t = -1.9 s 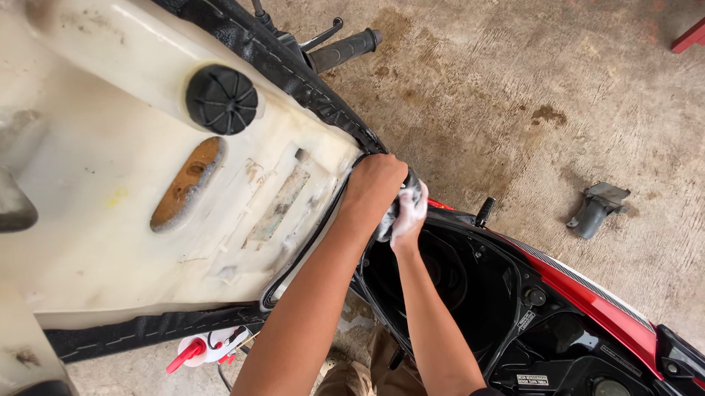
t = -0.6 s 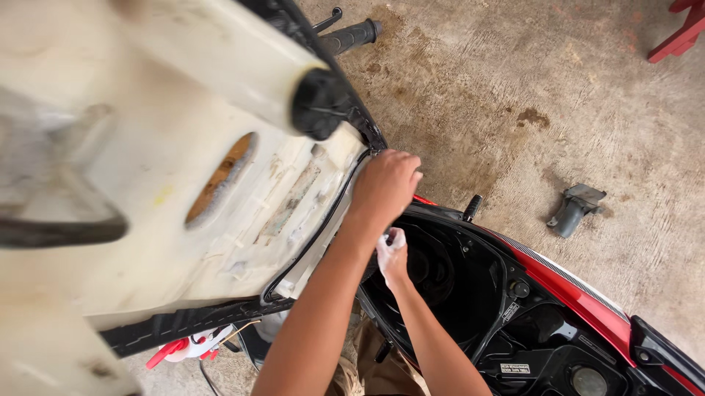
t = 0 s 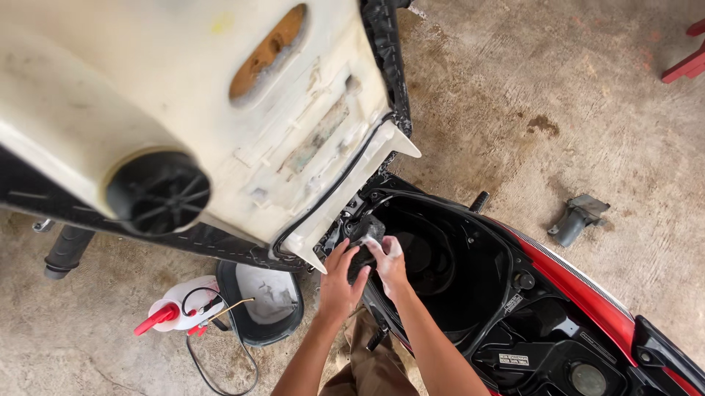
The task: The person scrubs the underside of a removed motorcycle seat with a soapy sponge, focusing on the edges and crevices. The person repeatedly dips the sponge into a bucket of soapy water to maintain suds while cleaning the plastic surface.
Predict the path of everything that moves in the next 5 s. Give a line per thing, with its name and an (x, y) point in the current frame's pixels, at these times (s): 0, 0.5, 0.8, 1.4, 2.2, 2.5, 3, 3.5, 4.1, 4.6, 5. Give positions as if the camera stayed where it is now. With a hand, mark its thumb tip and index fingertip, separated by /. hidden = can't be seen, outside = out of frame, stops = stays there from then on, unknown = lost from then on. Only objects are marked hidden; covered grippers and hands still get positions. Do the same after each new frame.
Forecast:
dark gray soapy sponge: (363, 244) (332, 250) (333, 248) (336, 254) (362, 221) (348, 236) (345, 226) (341, 238) (312, 278) (324, 284) (321, 264)
left hand: (366, 266)/(354, 247) (293, 249)/(270, 230) (297, 243)/(278, 227) (297, 243)/(293, 231) (299, 246)/(293, 230) (298, 245)/(295, 230) (296, 243)/(292, 228) (301, 254)/(287, 228) (331, 314)/(303, 289) (329, 302)/(297, 291) (321, 284)/(298, 276)
right hand: (372, 239)/(378, 238) (340, 223)/(335, 206) (321, 220)/(328, 205) (323, 223)/(322, 212) (368, 187)/(377, 181) (342, 210)/(343, 203) (345, 201)/(356, 199) (346, 243)/(352, 227) (318, 298)/(315, 286) (334, 258)/(328, 243) (335, 261)/(326, 259)

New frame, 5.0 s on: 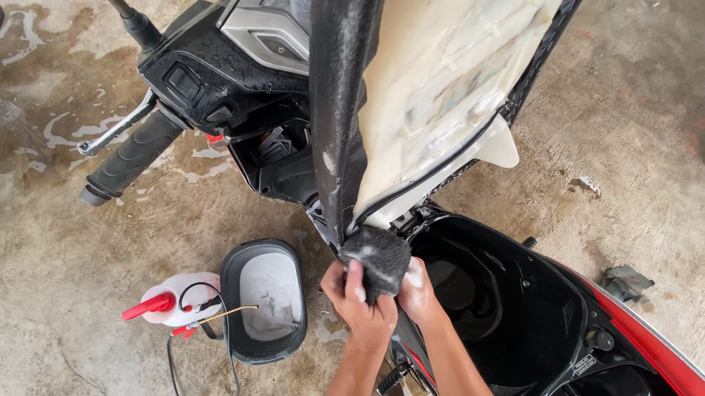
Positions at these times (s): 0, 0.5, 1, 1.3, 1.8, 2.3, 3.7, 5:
dark gray soapy sponge: (376, 260) (380, 277) (386, 270) (386, 273) (384, 280) (381, 263) (381, 246) (433, 210)
left hand: (379, 280)/(356, 264) (387, 284)/(372, 276) (407, 283)/(382, 286) (399, 289)/(376, 282) (378, 290)/(358, 280) (380, 294)/(361, 272) (378, 260)/(363, 240) (357, 225)/(337, 196)
right hand: (388, 261)/(374, 259) (400, 261)/(377, 256) (411, 268)/(397, 254) (408, 275)/(388, 260) (415, 286)/(414, 254) (405, 250)/(391, 231) (384, 251)/(396, 226) (437, 210)/(471, 179)

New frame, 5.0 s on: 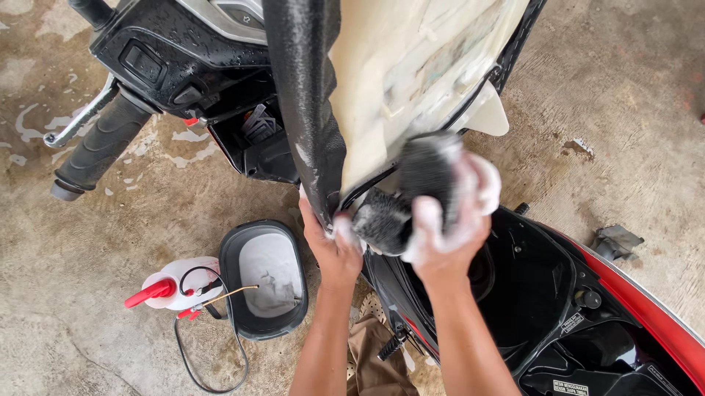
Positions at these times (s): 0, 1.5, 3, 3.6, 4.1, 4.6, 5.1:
dark gray soapy sponge: (413, 192) (457, 130) (464, 164) (478, 119) (458, 129) (404, 175) (358, 214)
left hand: (341, 210)/(319, 181) (306, 225)/(296, 215) (360, 248)/(350, 227) (360, 244)/(351, 223) (356, 244)/(349, 221) (361, 246)/(355, 222) (364, 244)/(353, 225)
right hand: (418, 192)/(450, 158) (473, 84)/(489, 80) (504, 139)/(504, 128) (452, 131)/(468, 115) (439, 143)/(439, 130) (390, 182)/(389, 189) (348, 212)/(359, 199)

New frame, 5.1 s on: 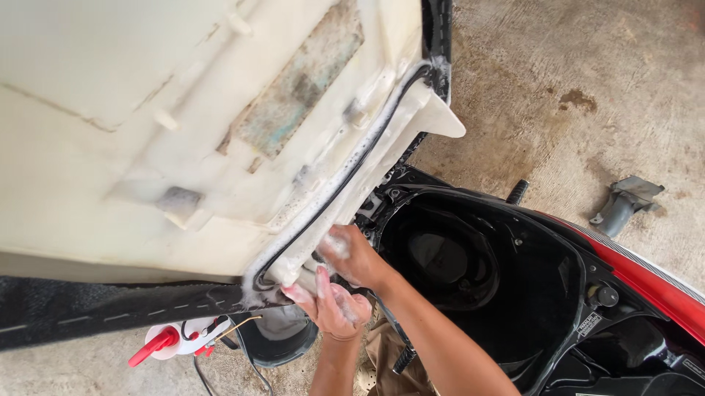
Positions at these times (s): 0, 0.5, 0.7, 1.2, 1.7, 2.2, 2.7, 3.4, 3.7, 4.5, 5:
dark gray soapy sponge: (334, 244) (359, 230) (358, 225) (331, 248) (339, 236) (347, 217) (335, 251) (338, 236) (336, 250) (337, 269) (344, 272)
left hand: (339, 288)/(321, 270) (337, 293)/(315, 269) (337, 292)/(318, 268) (344, 296)/(322, 274) (336, 291)/(313, 268) (340, 293)/(316, 270) (350, 290)/(325, 274) (347, 319)/(307, 288) (350, 324)/(294, 298) (346, 316)/(288, 303) (354, 313)/(304, 294)
right hand: (322, 245)/(331, 226) (371, 176)/(370, 181) (372, 172)/(366, 176) (336, 215)/(350, 177) (340, 202)/(345, 188) (358, 193)/(376, 175) (332, 211)/(335, 194) (321, 251)/(348, 197) (348, 224)/(340, 199) (322, 248)/(319, 242) (332, 279)/(326, 262)

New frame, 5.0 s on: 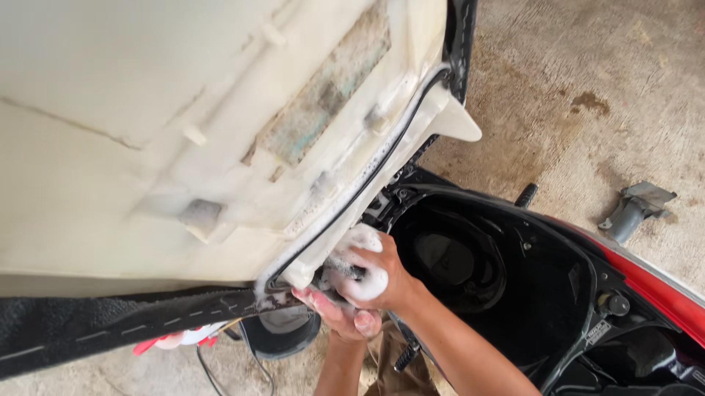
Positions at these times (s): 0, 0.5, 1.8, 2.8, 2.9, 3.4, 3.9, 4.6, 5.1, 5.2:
dark gray soapy sponge: (347, 267) (336, 255) (343, 268) (348, 248) (381, 198) (366, 221) (350, 245) (369, 276) (349, 259) (349, 259)
left hand: (356, 309)/(305, 288) (357, 305)/(309, 278) (352, 312)/(308, 283) (356, 294)/(311, 289) (354, 294)/(311, 291) (355, 290)/(311, 286) (352, 291)/(309, 287) (380, 313)/(348, 292) (367, 270)/(326, 262) (352, 264)/(329, 257)
right hand: (334, 274)/(329, 257) (318, 258)/(328, 233) (331, 232)/(323, 206) (364, 209)/(366, 201) (393, 187)/(397, 179) (364, 200)/(375, 197) (356, 222)/(359, 219) (383, 281)/(376, 258) (383, 293)/(393, 283) (383, 294)/(392, 284)

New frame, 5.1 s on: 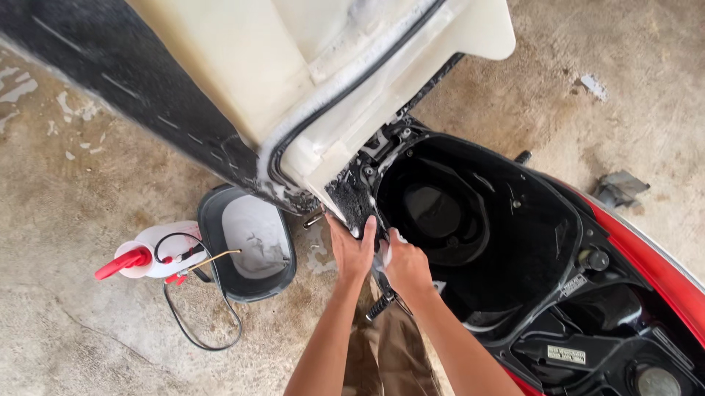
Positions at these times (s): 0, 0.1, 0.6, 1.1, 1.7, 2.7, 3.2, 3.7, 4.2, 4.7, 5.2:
dark gray soapy sponge: (355, 209) (355, 209) (362, 226) (355, 240) (349, 223) (306, 183) (292, 130) (293, 177) (263, 94) (270, 133) (280, 96)
left hand: (371, 221)/(331, 210) (359, 211)/(335, 206) (324, 211)/(319, 211) (313, 229)/(313, 217) (305, 219)/(290, 217) (265, 182)/(256, 196) (276, 97)/(231, 125) (296, 162)/(280, 198) (260, 76)/(218, 110) (242, 130)/(240, 139) (256, 91)/(240, 113)
right hand: (383, 245)/(393, 238) (382, 246)/(392, 239) (387, 247)/(395, 244) (391, 246)/(400, 244) (388, 239)/(397, 238) (340, 219)/(355, 179) (335, 142)/(354, 114) (324, 198)/(318, 166) (317, 128)/(302, 66) (320, 161)/(305, 128) (330, 142)/(316, 97)

